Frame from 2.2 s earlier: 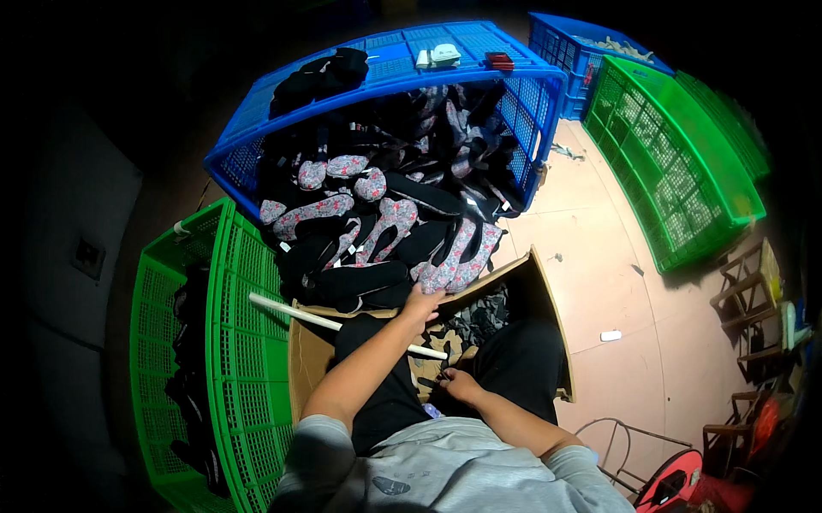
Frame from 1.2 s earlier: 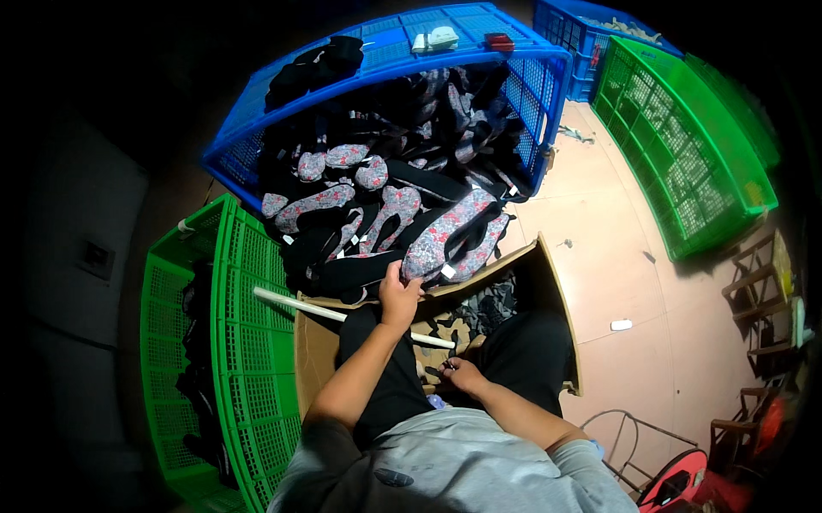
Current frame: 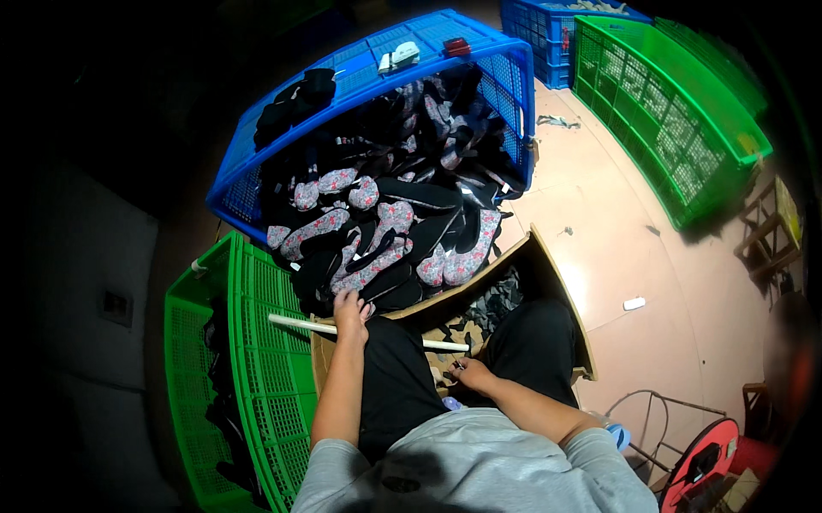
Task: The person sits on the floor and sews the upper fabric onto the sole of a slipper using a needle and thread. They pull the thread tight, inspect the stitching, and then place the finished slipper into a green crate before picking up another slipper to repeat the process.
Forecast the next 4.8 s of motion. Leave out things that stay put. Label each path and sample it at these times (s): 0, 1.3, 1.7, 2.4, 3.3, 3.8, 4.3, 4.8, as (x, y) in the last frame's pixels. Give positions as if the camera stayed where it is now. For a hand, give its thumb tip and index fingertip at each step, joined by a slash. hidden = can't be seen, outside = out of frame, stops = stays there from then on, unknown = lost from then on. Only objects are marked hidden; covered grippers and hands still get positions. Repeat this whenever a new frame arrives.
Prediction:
floral slipper with black sole: (464, 251) (459, 244) (408, 307) (389, 397) (398, 402) stops
small metal thread snips: (457, 366) (464, 361) (468, 342) (460, 364) (454, 360) (460, 357) (460, 355) (478, 342)
left hand: (355, 290)/(349, 287) (439, 265)/(437, 264) (370, 347)/(372, 328) (348, 438)/(354, 420) (420, 371)/(424, 364) (422, 372)/(428, 364) (439, 371)/(428, 372) (441, 364)/(439, 368)
right hand: (450, 368)/(451, 372) (455, 369)/(452, 369) (474, 338)/(466, 341) (448, 378)/(442, 368) (445, 370)/(444, 372) (444, 364)/(447, 368) (445, 362)/(448, 366) (468, 346)/(460, 354)

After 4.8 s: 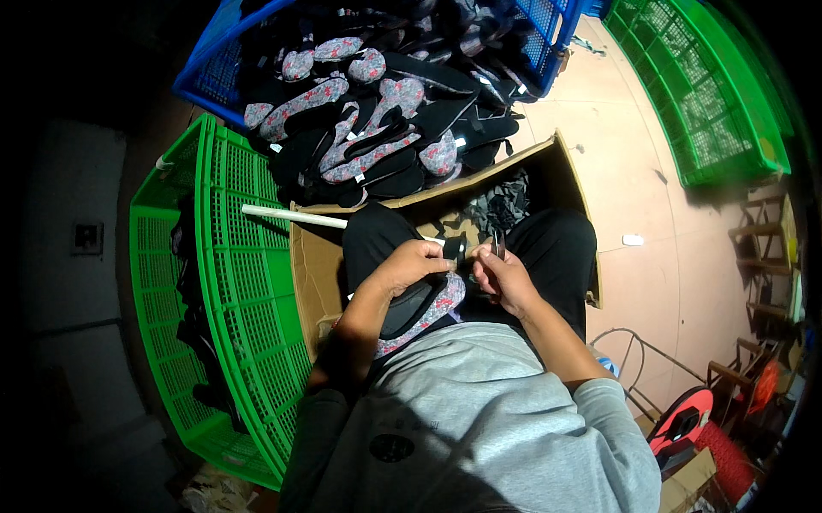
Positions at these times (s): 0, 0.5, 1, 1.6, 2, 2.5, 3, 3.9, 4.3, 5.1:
small metal thread snips: (497, 245) (462, 280) (451, 276) (450, 273) (451, 273) (450, 273) (451, 273) (452, 271) (452, 271) (459, 267)
left hand: (451, 266)/(447, 271) (450, 260)/(454, 261) (454, 259)/(457, 259) (454, 259)/(460, 258) (455, 259)/(460, 259) (457, 259)/(458, 258) (455, 258)/(460, 258) (457, 257)/(461, 256) (462, 256)/(461, 255) (442, 223)/(442, 217)
right hand: (485, 248)/(475, 257) (470, 284)/(468, 292) (458, 279)/(462, 286) (459, 276)/(460, 282) (459, 276)/(461, 283) (459, 277)/(458, 282) (459, 276)/(460, 283) (463, 275)/(463, 283) (464, 275)/(463, 282) (466, 273)/(467, 277)

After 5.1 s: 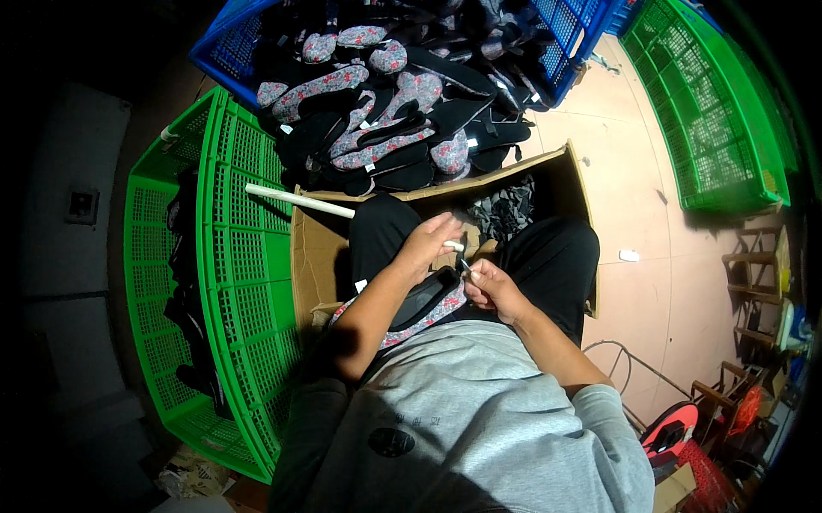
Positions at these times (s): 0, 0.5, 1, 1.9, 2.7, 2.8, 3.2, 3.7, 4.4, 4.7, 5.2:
floral slipper with black sole: (417, 308) (412, 312) (413, 313) (418, 316) (414, 300) stops
small metal thread snips: (465, 265) (466, 268) (460, 278) (457, 279) (454, 274) (451, 272) (446, 270) (445, 268) (444, 268) (444, 267) (483, 255)
left hand: (452, 220)/(450, 214) (438, 272)/(450, 254) (435, 273)/(435, 263) (441, 277)/(442, 270) (422, 255)/(430, 246) (424, 255)/(432, 247) (427, 255)/(433, 247) stops
right hand: (472, 272)/(472, 276) (476, 274)/(473, 279) (471, 284)/(465, 283) (468, 285)/(466, 284) (459, 284)/(458, 277) (456, 285)/(456, 276) (446, 285)/(450, 272) (447, 280)/(453, 272) (446, 278)/(448, 272) (445, 277)/(449, 271) (488, 247)/(485, 250)

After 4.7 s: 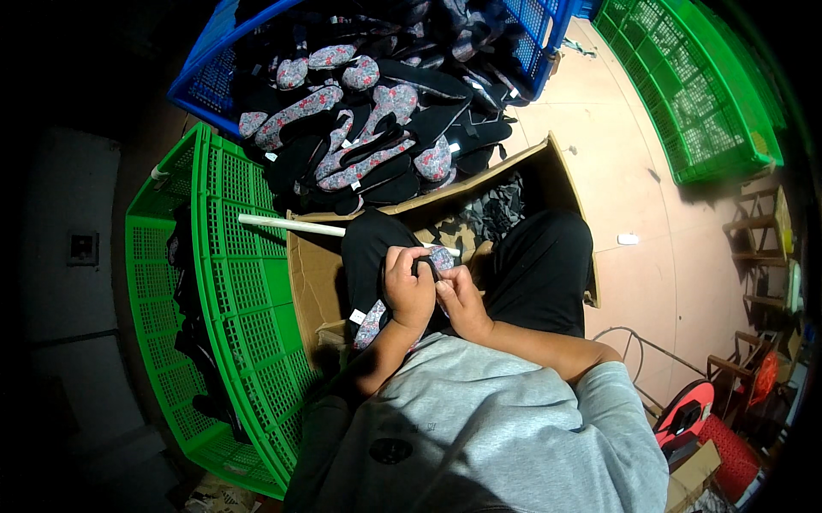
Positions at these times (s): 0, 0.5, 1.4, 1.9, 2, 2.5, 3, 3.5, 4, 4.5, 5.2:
floral slipper with black sole: (407, 303) (410, 306) (424, 290) (426, 298) (426, 302) (421, 326) (444, 324) (399, 308) (388, 309) (405, 318) (403, 319)
small metal thread snips: (437, 276) (475, 259) (466, 250) (460, 244) (458, 248) (452, 273) (461, 265) (452, 274) stops
left hand: (421, 264)/(425, 256) (421, 263)/(424, 255) (430, 253)/(434, 228) (419, 261)/(427, 230) (415, 271)/(428, 240) (431, 301)/(437, 298) (434, 291)/(461, 286) (402, 296)/(412, 278) (428, 298)/(424, 294) (400, 277)/(397, 270) (418, 256)/(416, 259)
right hand: (439, 286)/(442, 279) (478, 251)/(476, 254) (452, 243)/(442, 200) (461, 256)/(450, 233) (459, 263)/(450, 241) (458, 298)/(444, 289) (449, 290)/(438, 281) (437, 280)/(427, 284) (435, 281)/(434, 280) stops

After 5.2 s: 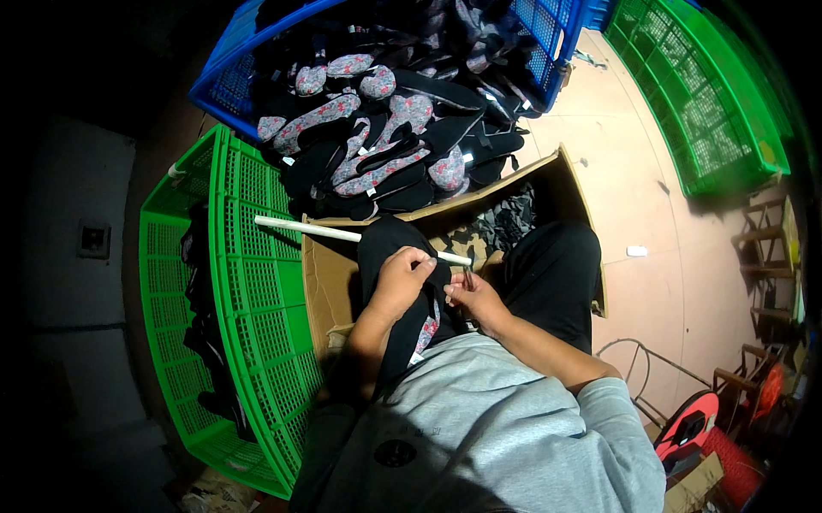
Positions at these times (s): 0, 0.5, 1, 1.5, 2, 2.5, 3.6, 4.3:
small metal thread snips: (467, 278) (463, 265) (442, 276) (440, 274) (444, 271) (461, 283) (452, 287) (448, 294)
left hand: (431, 262)/(429, 264) (428, 259)/(429, 262) (429, 260)/(431, 263) (430, 259)/(433, 261) (431, 256)/(433, 258) (441, 246)/(443, 239) (426, 293)/(427, 284) (427, 291)/(426, 277)
right hand: (448, 286)/(449, 282) (467, 270)/(462, 264) (451, 283)/(455, 282) (452, 281)/(457, 274) (454, 279)/(456, 279) (464, 284)/(461, 289) (460, 291)/(455, 294) (453, 302)/(451, 298)

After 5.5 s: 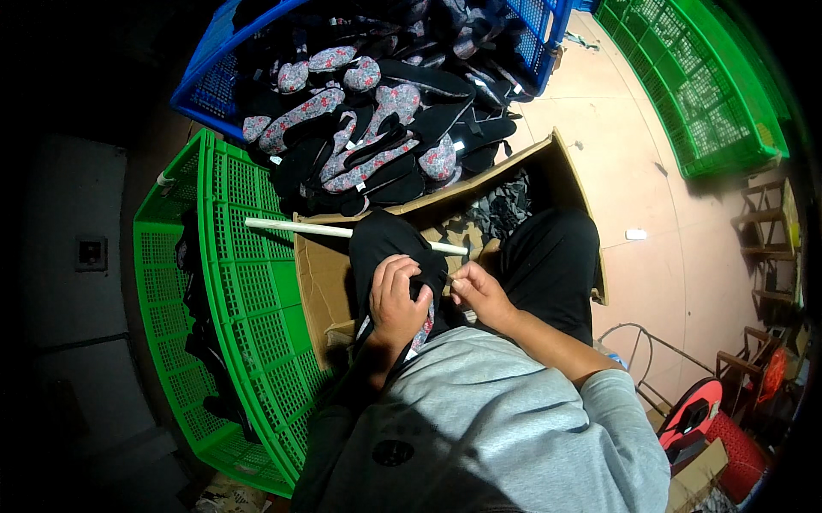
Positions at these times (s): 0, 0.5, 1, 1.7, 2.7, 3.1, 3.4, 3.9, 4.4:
right hand: (455, 283)/(452, 282) (456, 281)/(453, 282) (456, 283)/(453, 282) (455, 285)/(452, 282) (451, 300)/(450, 291) (449, 301)/(451, 291) (448, 300)/(452, 291) (448, 298)/(452, 289) (461, 277)/(464, 272)

